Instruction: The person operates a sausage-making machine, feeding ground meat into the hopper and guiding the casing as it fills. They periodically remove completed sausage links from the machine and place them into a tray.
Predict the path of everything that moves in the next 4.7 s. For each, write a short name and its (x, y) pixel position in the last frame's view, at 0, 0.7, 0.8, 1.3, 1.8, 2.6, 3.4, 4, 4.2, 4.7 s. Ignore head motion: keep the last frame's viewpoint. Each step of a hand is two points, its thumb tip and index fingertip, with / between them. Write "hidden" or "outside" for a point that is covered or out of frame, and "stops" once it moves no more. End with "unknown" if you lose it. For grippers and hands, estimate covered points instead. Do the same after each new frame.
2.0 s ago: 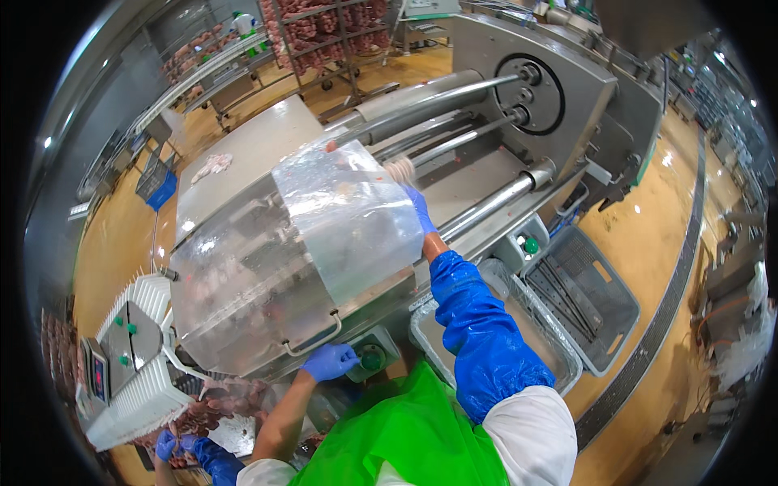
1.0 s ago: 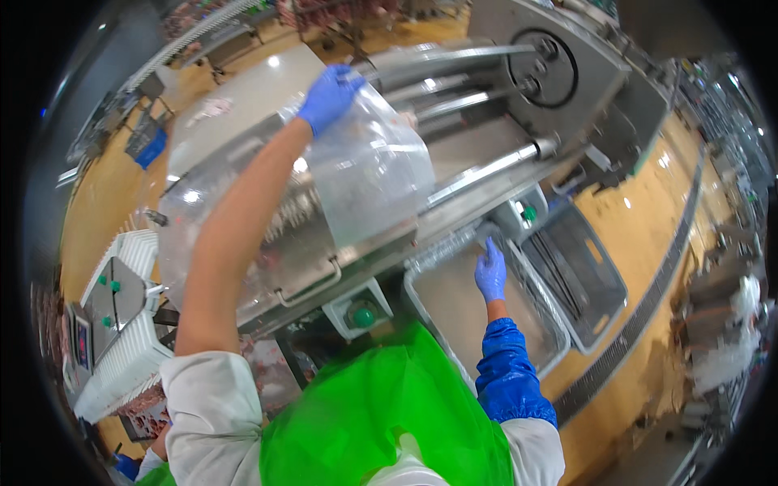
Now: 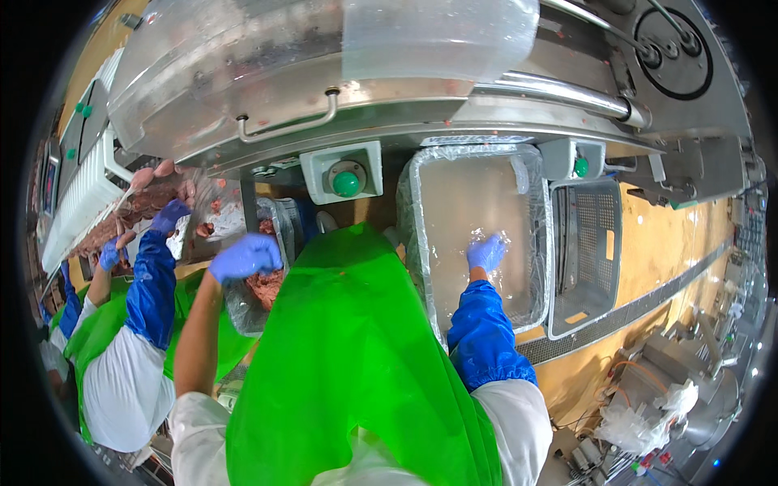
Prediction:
metal rod with bunched sausage casing: hidden hidden (451, 236) (579, 210) (593, 185) (512, 97) outside outside outside outside
left hand: (271, 264)/(275, 262) (256, 284)/(253, 279) (270, 264)/(267, 260) (432, 248)/(436, 225) (481, 218)/(478, 187) (359, 68)/(365, 40) outside unknown
right hand: (473, 242)/(486, 238) (448, 248)/(444, 241) (448, 248)/(449, 238) (550, 219)/(555, 191) (570, 188)/(583, 153) (611, 166)/(649, 128) (540, 73)/(554, 38) (525, 24)/outside outside outside

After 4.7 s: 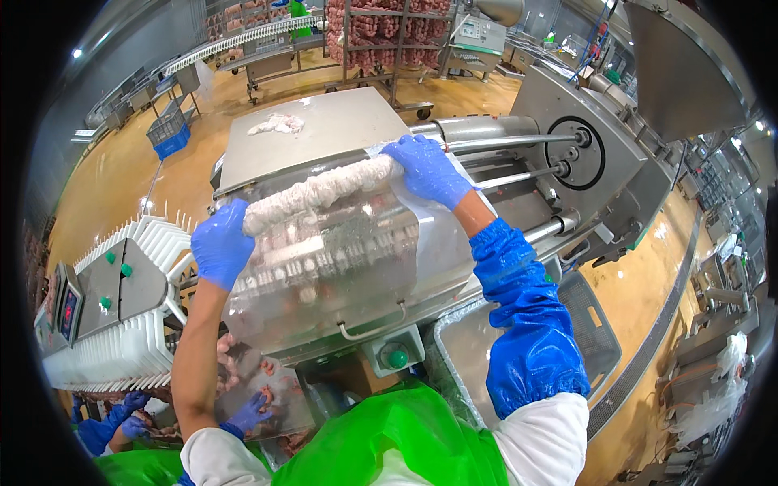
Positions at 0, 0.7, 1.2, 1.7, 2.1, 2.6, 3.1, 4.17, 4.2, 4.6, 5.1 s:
metal rod with bunched sausage casing: (323, 191) (323, 209) (322, 204) (316, 211) (315, 205) (315, 206) (313, 210) (533, 368) (533, 370) (574, 331) (574, 331)
left hand: (240, 229)/(241, 207) (234, 246)/(235, 220) (245, 242)/(244, 215) (246, 244)/(242, 217) (246, 240)/(243, 217) (246, 241)/(246, 218) (249, 242)/(242, 217) (497, 149)/(495, 146) (502, 147)/(499, 145) (458, 158)/(444, 153) (361, 204)/(350, 210)
right hand: (405, 171)/(384, 153) (491, 152)/(492, 143) (483, 150)/(486, 140) (456, 160)/(457, 154) (377, 197)/(371, 177) (453, 165)/(454, 152) (492, 150)/(494, 146) (494, 393)/(498, 399) (493, 395)/(497, 401) (564, 326)/(586, 324) (542, 123)/(530, 132)

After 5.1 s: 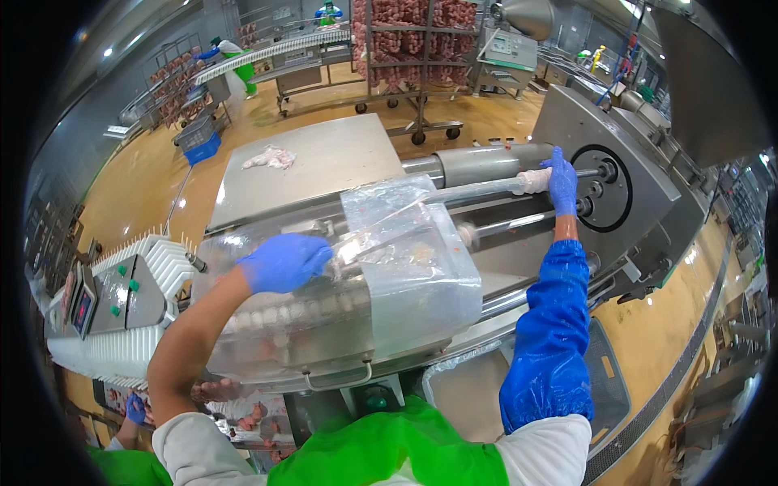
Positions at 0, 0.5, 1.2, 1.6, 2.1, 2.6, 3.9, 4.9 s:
left hand: (324, 258)/(318, 259) (191, 305)/(189, 321) (362, 403)/(362, 400) (369, 399)/(361, 396) stops
right hand: (558, 151)/(546, 162) (482, 262)/(489, 256) (487, 256)/(486, 236) (542, 321)/(568, 315) (537, 333)/(563, 327) (538, 333)/(564, 326) (532, 334)/(562, 325) (536, 314)/(551, 308)

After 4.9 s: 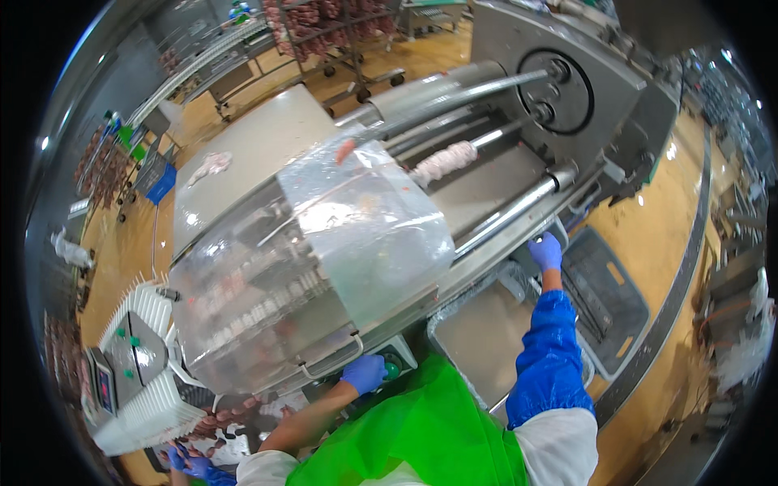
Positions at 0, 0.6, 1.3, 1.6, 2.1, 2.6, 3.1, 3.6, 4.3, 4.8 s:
small red sausage scrap: (345, 151) (345, 151) (345, 151) (345, 151) (345, 151) (345, 151) (345, 151) (345, 151) (335, 155) (378, 397)
left hand: (387, 373)/(379, 371) (376, 378)/(372, 370) (376, 379)/(370, 373) (377, 380)/(371, 373) (375, 380)/(370, 372) (377, 380)/(371, 372) (377, 399)/(371, 383) (341, 324)/(346, 318) (351, 154)/(348, 152) (389, 376)/(397, 390)
right hand: (525, 239)/(540, 230) (422, 218)/(420, 213) (437, 184)/(431, 180) (443, 182)/(437, 182) (453, 169)/(448, 166) unknown

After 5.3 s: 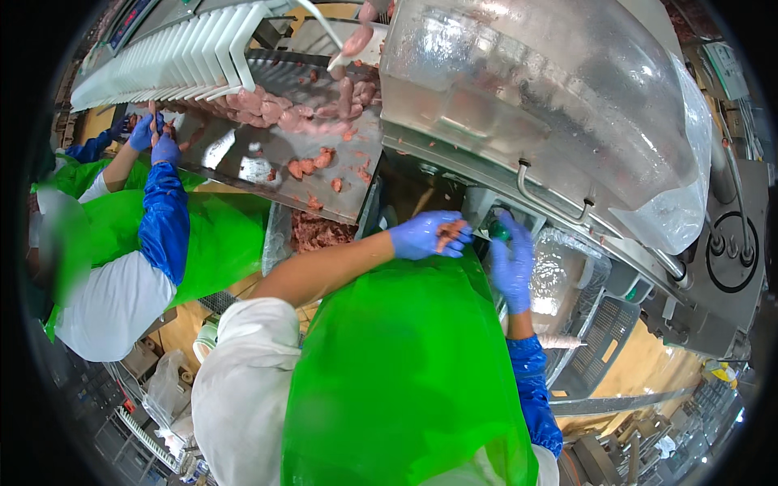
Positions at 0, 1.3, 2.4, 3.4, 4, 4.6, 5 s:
metal rod with bunched sausage casing: (553, 341) (619, 266) (656, 269) (660, 245) (646, 245) (639, 238) (640, 240)
left hand: (451, 211)/(454, 231) (567, 290)/(557, 281) (614, 292)/(633, 268) (625, 288)/(635, 265) (608, 287)/(602, 269) (606, 286)/(596, 269) (604, 290)/(596, 278)
right hand: (503, 243)/(511, 227) (650, 327)/(653, 294) (653, 279)/(647, 268) (683, 279)/(670, 262) (685, 282)/(678, 258) (661, 276)/(650, 251) (679, 280)/(674, 257)

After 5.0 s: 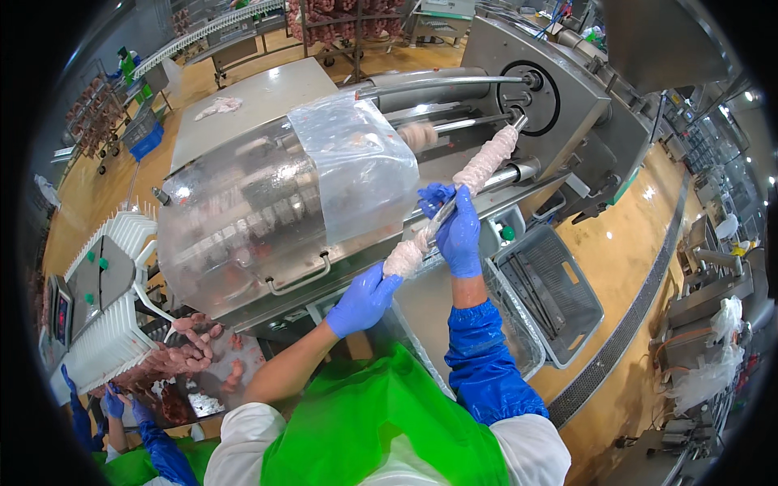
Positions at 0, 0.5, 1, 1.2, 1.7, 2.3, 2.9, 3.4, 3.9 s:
metal rod with bunched sausage casing: (449, 207) (406, 204) (288, 184) (261, 172) (261, 145) (255, 161) stops
left hand: (398, 279)/(397, 278) (329, 272)/(320, 249) (192, 224)/(194, 196) (174, 222)/(174, 202) (174, 203)/(177, 185) (177, 211)/(179, 188) stops
right hand: (461, 193)/(436, 191) (482, 205)/(501, 185) (376, 169)/(356, 142) (308, 162)/(286, 141) (309, 134)/(290, 119) (347, 128)/(344, 112) (312, 142)/(307, 127) (399, 104)/(398, 97) (353, 116)/(350, 109)

